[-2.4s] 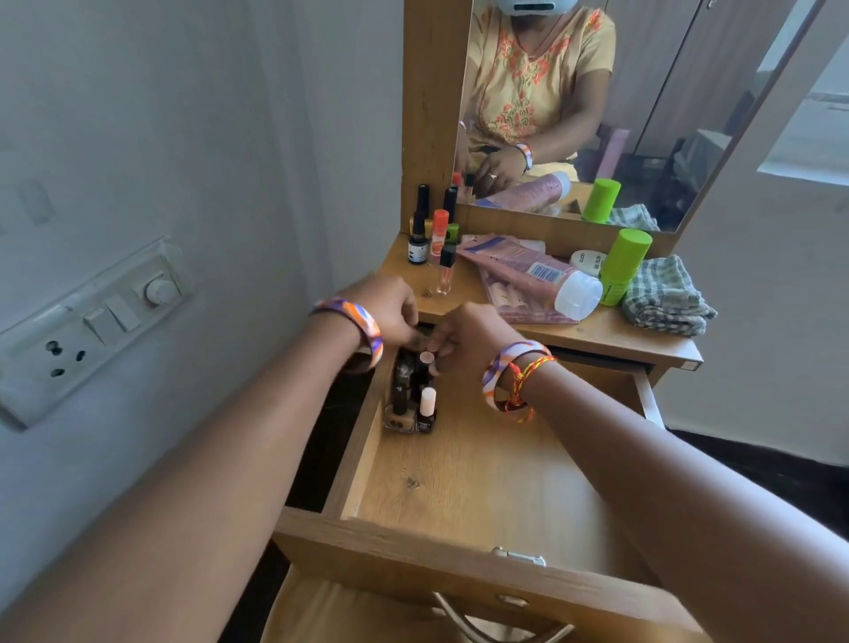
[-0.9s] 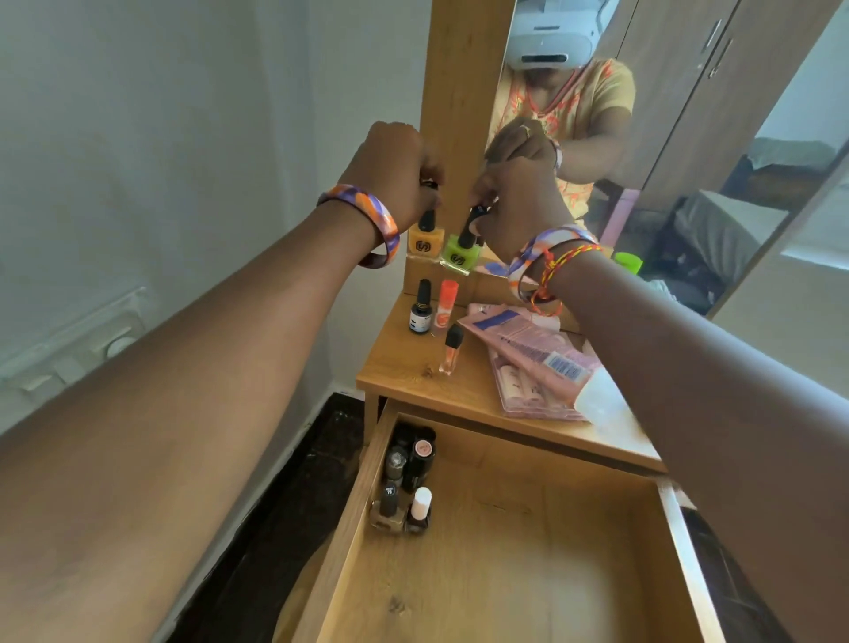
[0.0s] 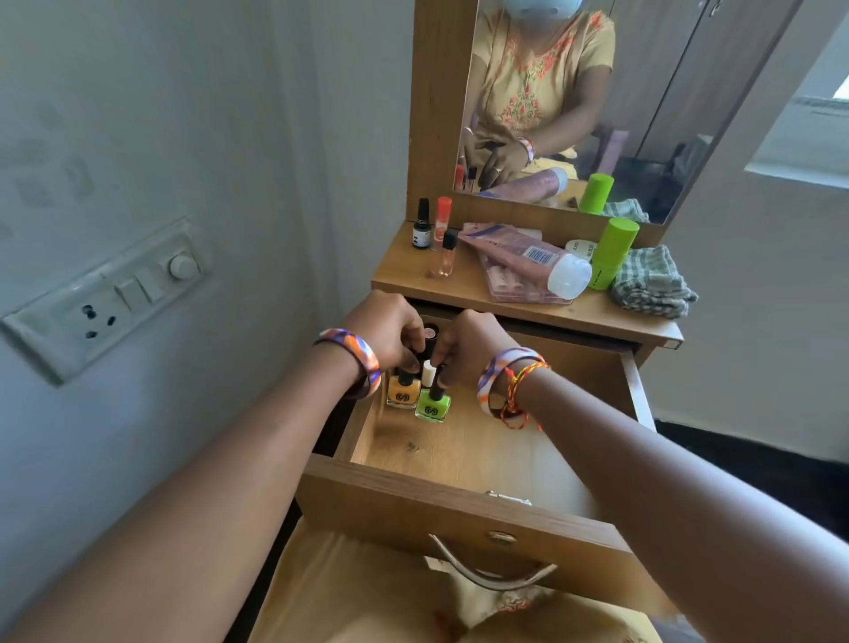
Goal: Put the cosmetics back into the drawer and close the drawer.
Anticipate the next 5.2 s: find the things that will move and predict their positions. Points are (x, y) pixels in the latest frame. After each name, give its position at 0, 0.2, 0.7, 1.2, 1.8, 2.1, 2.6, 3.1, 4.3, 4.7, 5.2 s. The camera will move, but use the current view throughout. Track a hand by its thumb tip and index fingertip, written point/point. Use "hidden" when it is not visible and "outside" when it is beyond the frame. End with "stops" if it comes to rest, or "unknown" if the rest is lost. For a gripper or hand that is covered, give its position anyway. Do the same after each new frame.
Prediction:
orange nail polish bottle: (403, 390) (397, 402) (396, 407) (396, 407) (398, 412) (399, 414) (397, 411) (397, 403) stops
left hand: (417, 365)/(422, 347) (411, 380)/(417, 362) (400, 390)/(409, 356) (402, 392)/(412, 347) (400, 393)/(410, 350) (400, 400)/(421, 353) (403, 390)/(400, 371) (404, 381)/(399, 365) (428, 186)/(431, 158) (425, 204)/(427, 168) (439, 200)/(452, 216)
right hand: (441, 378)/(432, 362) (439, 381)/(428, 365) (432, 388)/(426, 359) (438, 427)/(435, 371) (436, 421)/(426, 382) (421, 428)/(427, 383) (427, 424)/(428, 378) (433, 426)/(429, 376) (473, 180)/(463, 173) (465, 191)/(460, 172) (450, 244)/(441, 217)

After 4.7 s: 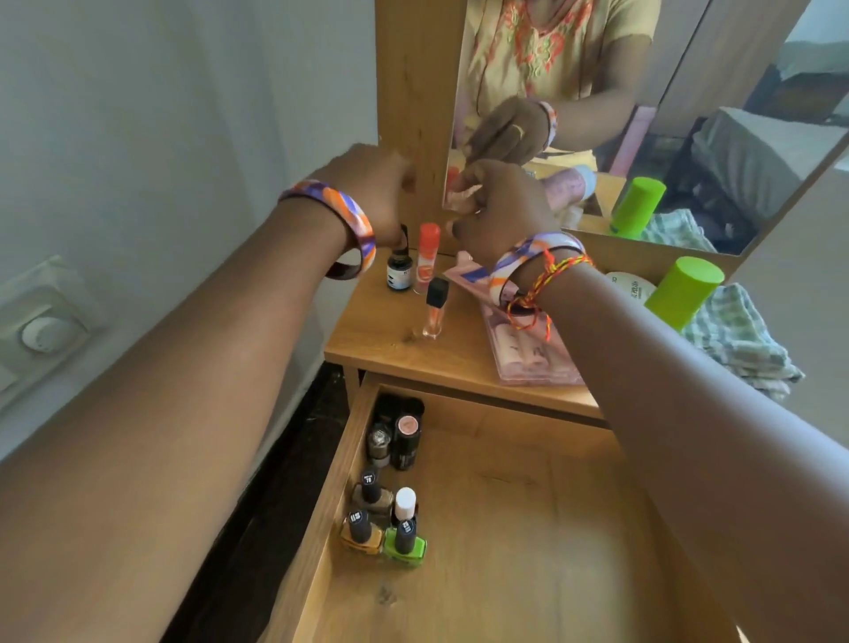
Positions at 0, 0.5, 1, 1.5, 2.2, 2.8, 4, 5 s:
red and pink lip balm tube: (427, 255) (420, 277) (408, 312) (357, 607) (332, 618) (330, 638) outside outside
small clear vial with black cap: (434, 308) (434, 307) (462, 346) (410, 586) (372, 588) (366, 596) stops
left hand: (401, 234)/(405, 179) (421, 231)/(441, 255) (422, 285)/(429, 265) (376, 573)/(383, 542) (344, 544)/(356, 534) (345, 545)/(350, 545) (466, 547)/(416, 511) (320, 564)/(308, 548)
right hand: (459, 215)/(453, 184) (438, 299)/(425, 257) (458, 328)/(457, 316) (431, 581)/(413, 552) (376, 580)/(374, 539) (369, 600)/(358, 546) (559, 358)/(599, 289) outside/(263, 632)

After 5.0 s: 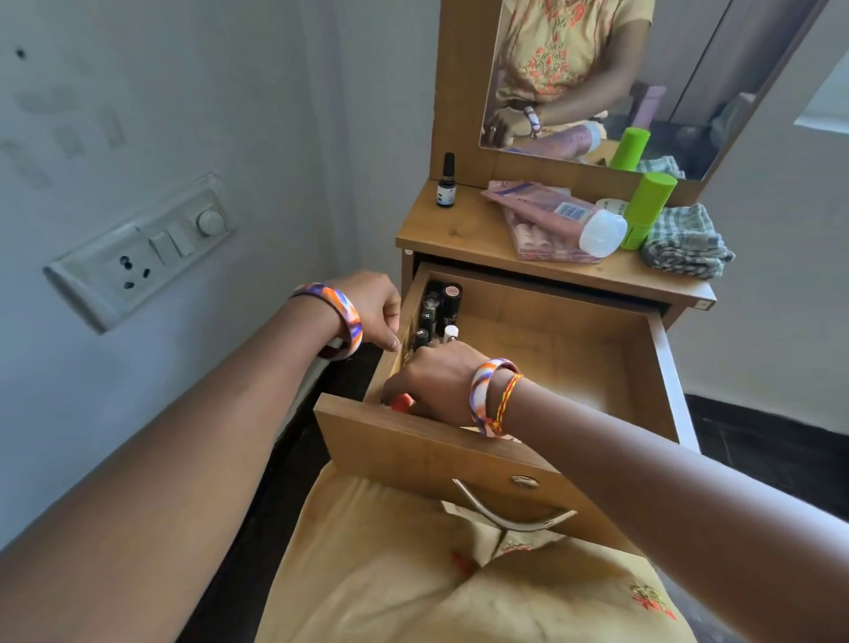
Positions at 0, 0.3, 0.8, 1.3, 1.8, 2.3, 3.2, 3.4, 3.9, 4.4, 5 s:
red and pink lip balm tube: (402, 402) (404, 382) (407, 380) (406, 383) (430, 304) (424, 301) (433, 299) (429, 301) (425, 330) (405, 374) (405, 382)
left hand: (402, 344)/(394, 336) (395, 331)/(390, 326) (396, 330)/(391, 326) (399, 335)/(396, 331) (423, 328)/(432, 318) (428, 254)/(420, 301) (417, 334)/(422, 312) (418, 335)/(422, 311) (396, 340)/(401, 325) (393, 325)/(397, 321) (399, 323)/(403, 317)
right hand: (397, 394)/(366, 384) (400, 352)/(383, 345) (400, 356)/(385, 346) (404, 363)/(392, 352) (437, 279)/(436, 292) (424, 313)/(419, 290) (430, 283)/(436, 290) (428, 269)/(443, 295) (422, 285)/(433, 302) (392, 350)/(398, 339) (399, 367)/(404, 356)

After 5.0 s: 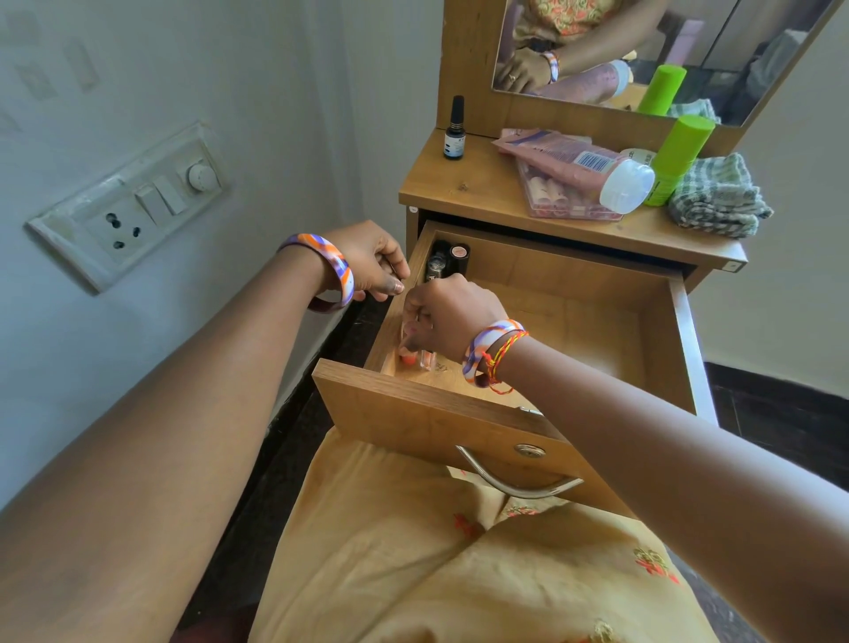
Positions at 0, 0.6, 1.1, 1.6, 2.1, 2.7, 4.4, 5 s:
large pink squeeze tube: (580, 167) (580, 167) (580, 167) (577, 139) (587, 131) (595, 339) (583, 411) (583, 411)
left hand: (402, 286)/(406, 279) (409, 283)/(416, 276) (417, 264)/(423, 259) (524, 200)/(534, 189) (539, 187)/(540, 125) (605, 336)/(584, 328) (590, 372)/(570, 359) (571, 173)/(554, 176)
right hand: (403, 331)/(407, 320) (401, 329)/(407, 317) (404, 306)/(411, 273) (560, 178)/(603, 148) (621, 175)/(619, 128) (660, 353)/(612, 315) (600, 361)/(587, 340) (587, 204)/(610, 172)

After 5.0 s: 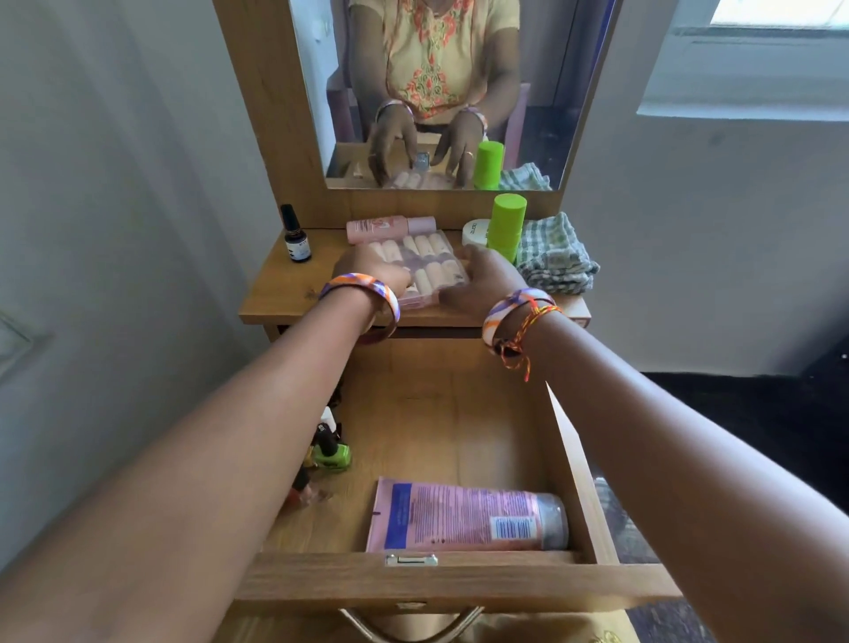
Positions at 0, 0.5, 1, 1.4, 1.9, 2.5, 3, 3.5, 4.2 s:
clear case of lipsticks: (419, 268) (422, 270) (435, 300) (474, 362) (481, 408) (482, 408) (482, 406) (483, 400) (488, 417)
left hand: (409, 266)/(397, 269) (383, 276)/(371, 281) (398, 288)/(395, 294) (433, 340)/(424, 355) (454, 425)/(435, 410) (463, 439)/(452, 424) (463, 436)/(446, 429) (455, 428)/(445, 422) (372, 242)/(370, 217)
right hand: (434, 291)/(452, 252) (458, 270)/(465, 259) (479, 303)/(484, 296) (526, 384)/(523, 381) (530, 452)/(520, 427) (511, 422)/(500, 397) (514, 416)/(506, 408) (505, 428)/(500, 412) (419, 262)/(420, 241)

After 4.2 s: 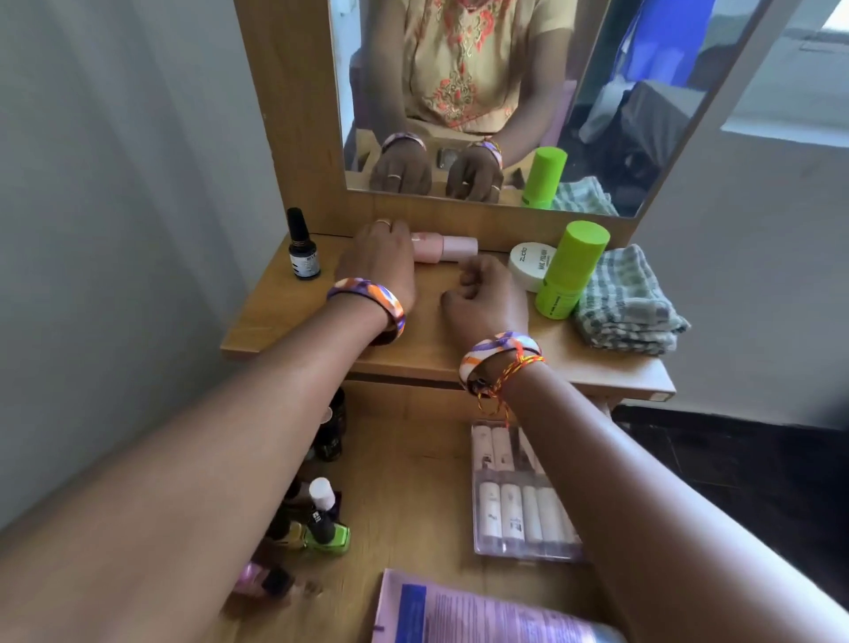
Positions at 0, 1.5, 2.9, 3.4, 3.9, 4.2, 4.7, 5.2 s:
small pink bottle with pale cap: (430, 248) (474, 486) (526, 578) stops
round white cream jar: (532, 265) (532, 265) (532, 265) (532, 265) (519, 277) (488, 302) (424, 444) (421, 436)
lime green cylindrical bottle: (570, 269) (570, 269) (570, 269) (570, 269) (566, 268) (552, 294) (493, 407) (460, 420)
left hand: (398, 262)/(397, 230) (457, 530)/(454, 516) (496, 510)/(485, 497) (505, 276)/(514, 220) (526, 290)/(506, 256) (505, 316)/(475, 274) (444, 473)/(415, 390) (409, 436)/(392, 412)
right hand: (455, 293)/(457, 265) (483, 499)/(478, 481) (559, 509)/(537, 489) unknown

